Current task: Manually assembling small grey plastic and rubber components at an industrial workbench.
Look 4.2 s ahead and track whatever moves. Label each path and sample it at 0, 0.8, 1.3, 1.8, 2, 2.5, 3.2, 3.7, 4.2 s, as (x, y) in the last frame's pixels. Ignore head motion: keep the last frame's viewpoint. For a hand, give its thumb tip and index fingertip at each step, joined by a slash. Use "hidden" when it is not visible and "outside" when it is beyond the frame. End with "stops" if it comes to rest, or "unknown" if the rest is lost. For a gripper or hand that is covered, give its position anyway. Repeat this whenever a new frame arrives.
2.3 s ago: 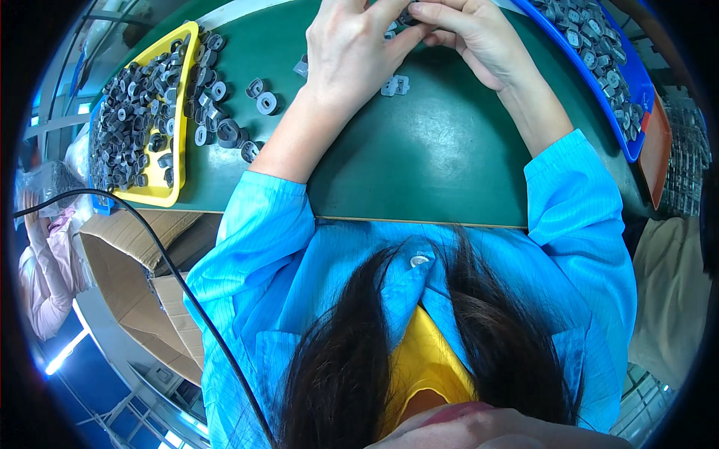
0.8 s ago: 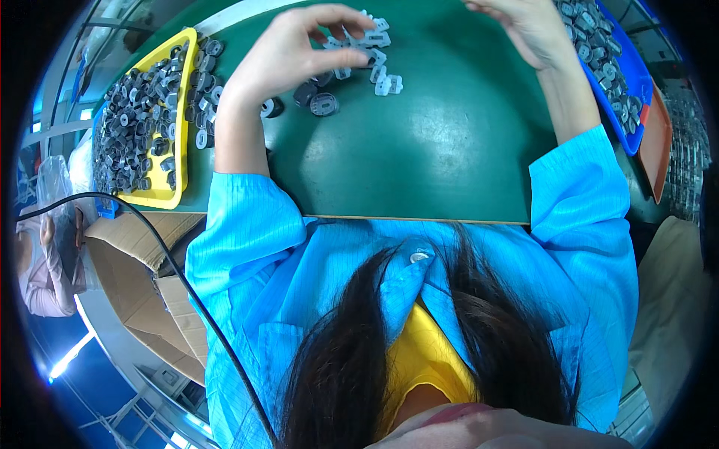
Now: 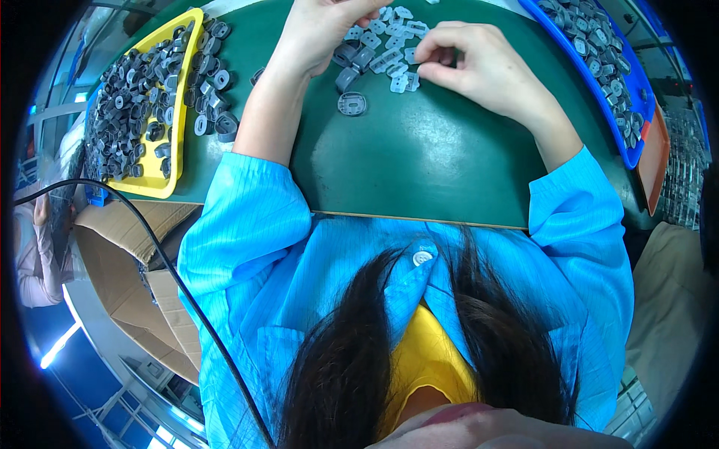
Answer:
dark grey round plastic housing: hidden (429, 7) (426, 10) (438, 47) (434, 38) (445, 12) hidden hidden hidden
dark grey round plastic housing: (352, 104) (352, 104) (352, 104) (352, 104) (352, 104) (352, 104) (352, 105) outside outside
left hand: (387, 6)/(385, 1) (423, 20)/outside (431, 28)/outside (444, 70)/(467, 36) (430, 68)/(450, 33) (437, 34)/outside (358, 121)/(364, 87) outside (398, 6)/outside
right hand: (425, 68)/(428, 57) (433, 7)/(429, 1) (428, 8)/(418, 5) (443, 60)/(428, 41) (440, 53)/(422, 34) (437, 19)/outside (616, 30)/(625, 23) outside outside

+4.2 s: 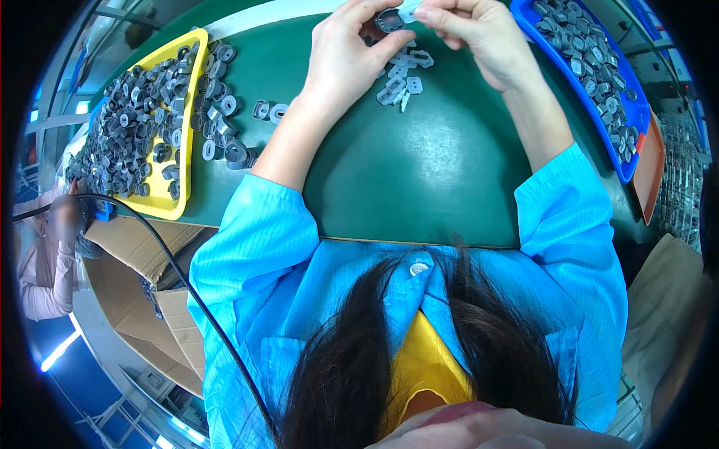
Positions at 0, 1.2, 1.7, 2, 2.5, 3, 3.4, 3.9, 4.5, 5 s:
dark grey round plastic housing: (390, 20) (426, 56) (456, 31) hidden hidden hidden hidden hidden hidden hidden
dark grey round plastic housing: hidden hidden hidden hidden (350, 34) (395, 27) (419, 37) (431, 39) (443, 39) (477, 51)
dark grey round plastic housing: hidden hidden hidden hidden hidden (372, 40) (388, 45) (412, 52) (416, 48) (422, 68)
left hand: (407, 40)/(396, 8) (410, 68)/(441, 25) (441, 42)/outside (385, 26)/(373, 15) outside/(362, 4) (397, 45)/(387, 13) (415, 47)/(411, 19) (428, 50)/(426, 22) (429, 61)/(438, 24) (436, 79)/(438, 52)
right hand: (417, 19)/(417, 21) (415, 57)/(414, 48) (459, 15)/outside (566, 27)/(569, 15) (452, 40)/(448, 31) (421, 54)/(420, 47) (423, 38)/(426, 40) (428, 31)/(421, 33) (431, 45)/(427, 26) (490, 57)/(484, 39)

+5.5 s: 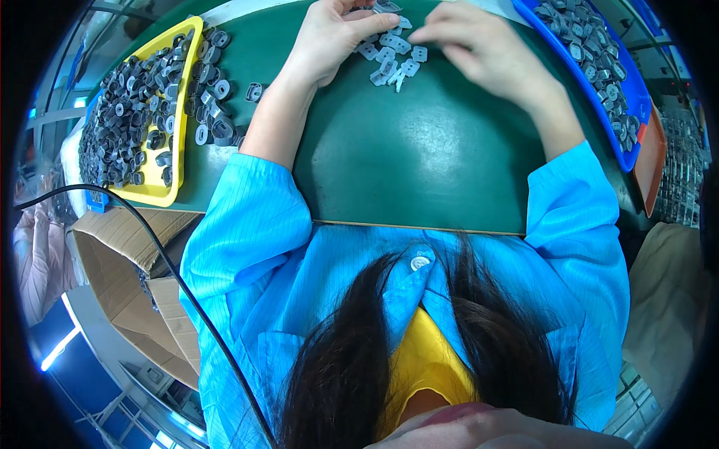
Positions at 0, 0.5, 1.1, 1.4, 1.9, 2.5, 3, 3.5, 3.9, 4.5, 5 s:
dark grey round plastic housing: (362, 7) (410, 16) (422, 22) (427, 33) (431, 54) (442, 14) hidden hidden hidden hidden hidden
dark grey round plastic housing: hidden hidden hidden hidden hidden hidden (355, 8) (379, 12) (405, 14) (402, 17) (409, 23)
small pale grey rubber insert: (419, 54) (426, 19) hidden hidden hidden hidden hidden hidden hidden hidden hidden
small pale grey rubber insert: hidden hidden hidden hidden hidden hidden (407, 28) (429, 31) (407, 9) hidden hidden
left hand: (387, 23)/outside (408, 36)/(404, 6) (424, 38)/(418, 5) (429, 49)/(430, 12) (428, 73)/(448, 40) (432, 35)/(453, 3) (356, 5)/outside (379, 8)/(386, 0) (408, 30)/(391, 1) (402, 32)/(394, 8) (415, 39)/(415, 11)
right hand: (441, 39)/(425, 27) (433, 32)/(432, 31) (420, 30)/(431, 14) (431, 44)/(425, 26) (431, 73)/(416, 53) (436, 19)/outside (591, 20)/(598, 13) (423, 29)/(413, 20) (411, 13)/(411, 14) (412, 18)/(415, 18) (414, 20)/(411, 21)

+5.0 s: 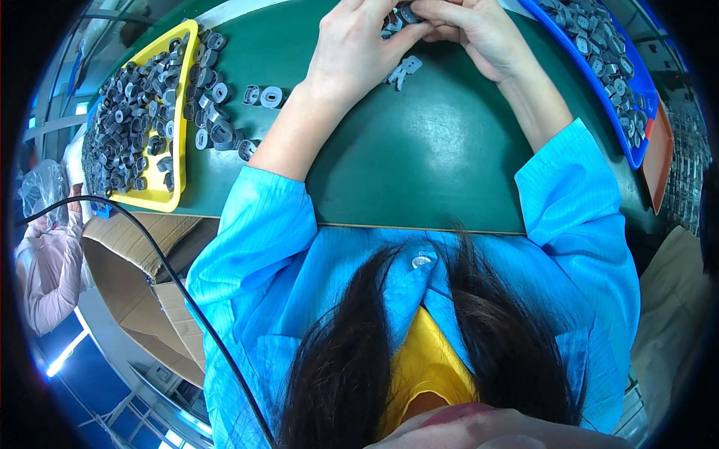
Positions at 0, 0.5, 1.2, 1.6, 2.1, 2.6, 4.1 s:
dark grey round plastic housing: (391, 21) (386, 13) (360, 4) (392, 3) (392, 9) (412, 7) (422, 27)
small pale grey rubber insert: hidden hidden hidden (416, 13) (491, 74) (487, 79) (420, 27)
left hand: (418, 29)/outside (417, 23)/outside (379, 15)/outside (395, 19)/outside (398, 22)/outside (417, 23)/outside (415, 44)/(423, 11)
right hand: (416, 9)/(412, 11) (419, 1)/outside (426, 23)/(430, 16) (427, 23)/(425, 11) (476, 32)/(472, 25) (495, 84)/(484, 69) (431, 26)/(424, 21)

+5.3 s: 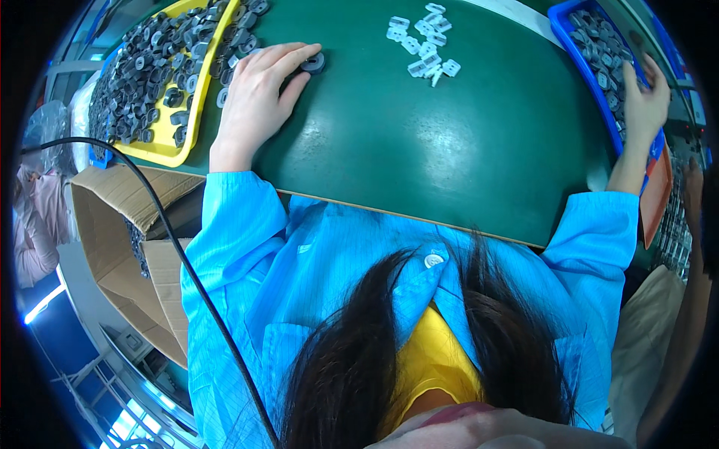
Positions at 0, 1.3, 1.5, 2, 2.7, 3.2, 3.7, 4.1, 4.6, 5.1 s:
dark grey round plastic housing: (312, 62) (457, 23) (457, 22) (473, 35) (516, 19) hidden hidden hidden hidden hidden
dark grey round plastic housing: hidden hidden (439, 32) (450, 38) (429, 18) (410, 5) (420, 2) (443, 16) (445, 16) (473, 37)
small pale grey rubber insert: hidden hidden hidden hidden hidden hidden (453, 17) (445, 16) (459, 26) (473, 37)
left hand: (306, 73)/(315, 42) (455, 36)/(449, 4) (456, 39)/(451, 10) (468, 46)/(474, 17) outside/(441, 7) outside (426, 18)/outside (443, 28)/outside (444, 32)/(438, 3) (461, 49)/(481, 16)
right hand: (624, 58)/(636, 51) (465, 29)/(468, 32) (467, 25)/(469, 17) (468, 29)/(467, 30) (517, 10)/(516, 3) (495, 34)/(485, 22) (456, 26)/(451, 25) (449, 22)/(451, 25) (450, 13)/(458, 12) (472, 36)/(459, 29)

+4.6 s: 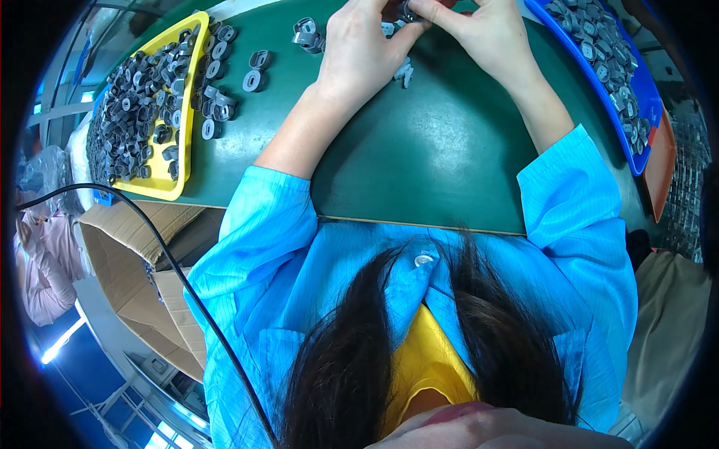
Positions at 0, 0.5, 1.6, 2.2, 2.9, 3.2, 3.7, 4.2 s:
dark grey round plastic housing: (410, 10) (441, 27) hidden hidden hidden hidden hidden hidden
dark grey round plastic housing: hidden hidden outside (377, 1) (397, 5) (399, 2) (418, 16) (397, 4)
dark grey round plastic housing: hidden hidden hidden (357, 7) (374, 11) (374, 10) (393, 26) (373, 12)
small pale grey rubber insert: (425, 17) (441, 27) hidden hidden hidden hidden hidden hidden
small pale grey rubber insert: hidden hidden hidden (411, 17) (399, 4) stops
left hand: (412, 26)/outside (430, 42)/(444, 3) (348, 9)/outside (384, 17)/outside (404, 18)/outside (405, 18)/outside (427, 27)/outside (398, 20)/outside
right hand: (413, 6)/(422, 4) (441, 26)/(428, 21) (600, 10)/(610, 1) (413, 23)/(419, 19) (404, 7)/(404, 10) (405, 1)/outside (413, 8)/(410, 9) (407, 6)/(413, 8)

